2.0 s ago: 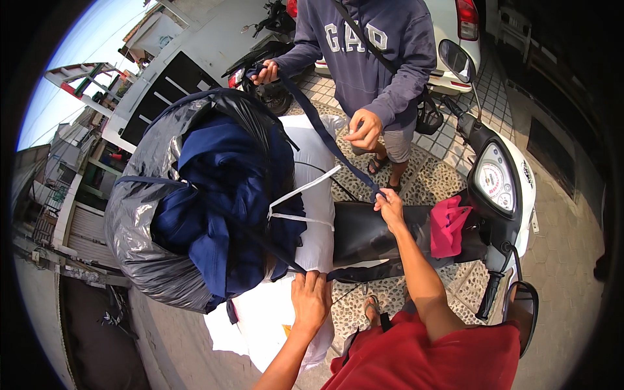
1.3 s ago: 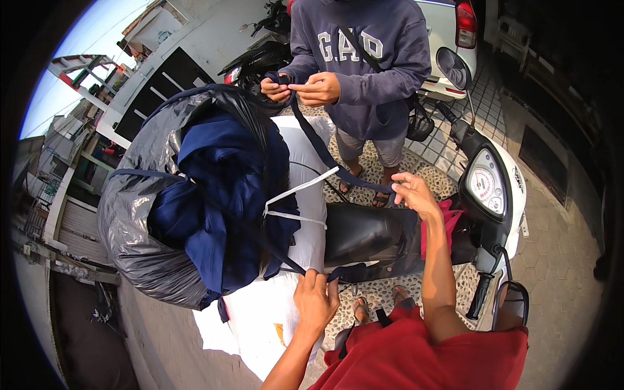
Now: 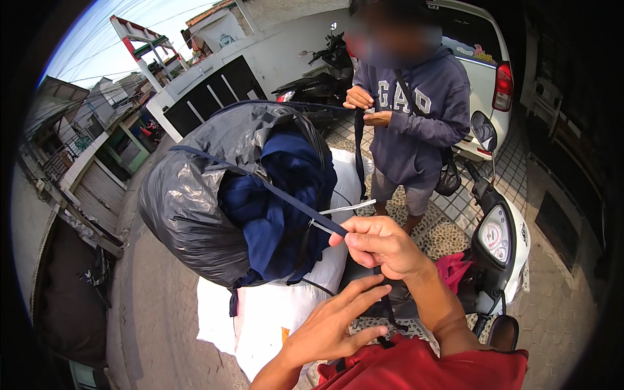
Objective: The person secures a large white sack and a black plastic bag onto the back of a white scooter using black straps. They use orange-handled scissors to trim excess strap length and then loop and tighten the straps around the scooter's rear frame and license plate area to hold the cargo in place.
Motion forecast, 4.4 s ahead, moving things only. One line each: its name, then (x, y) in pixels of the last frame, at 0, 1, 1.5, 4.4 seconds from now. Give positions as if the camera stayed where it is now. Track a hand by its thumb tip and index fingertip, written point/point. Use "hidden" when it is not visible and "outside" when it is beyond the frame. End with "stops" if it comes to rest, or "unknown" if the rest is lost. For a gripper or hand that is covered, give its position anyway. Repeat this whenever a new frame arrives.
long dark navy fabric strap: (288, 198) (283, 204) (285, 186) (275, 204)
left hand: (382, 330)/(387, 292) (261, 201)/(236, 172) (261, 205)/(214, 168) unknown
right hand: (348, 234)/(333, 242) (335, 242)/(321, 250) (406, 225)/(378, 242) (339, 264)/(330, 266)

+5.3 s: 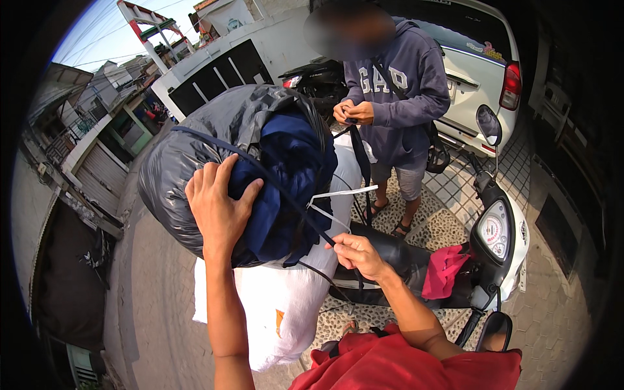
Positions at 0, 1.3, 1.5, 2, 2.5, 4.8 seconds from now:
long dark navy fabric strap: hidden hidden (272, 180) (273, 183) (272, 183) (136, 216)
left hand: (256, 182)/(235, 159) (258, 182)/(235, 158) (258, 183)/(235, 159) (258, 182)/(235, 158) (256, 183)/(234, 159) (44, 179)/(49, 194)

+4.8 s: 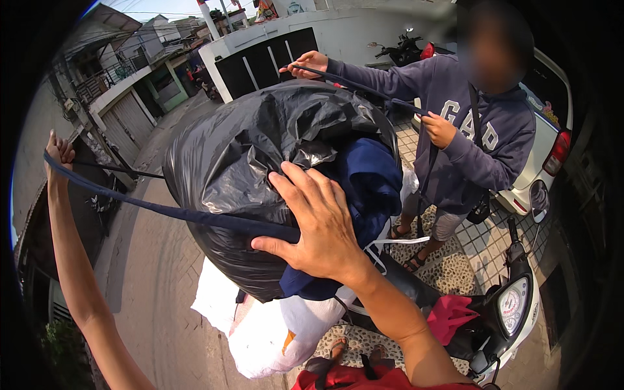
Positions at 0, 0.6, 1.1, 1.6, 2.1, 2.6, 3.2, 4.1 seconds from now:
long dark navy fabric strap: (156, 208) (128, 204) (188, 148) (233, 188) (189, 185) (178, 104) (289, 172) (415, 222)
left hand: (56, 130)/(58, 149) (113, 183)/(114, 190) (192, 163)/(193, 165) (267, 222)/(266, 229) (211, 215)/(210, 219) (171, 127)/(175, 126) (230, 85)/(232, 83) (353, 270)/(356, 259)
right hand: (260, 245)/(277, 176) (185, 232)/(155, 197) unknown

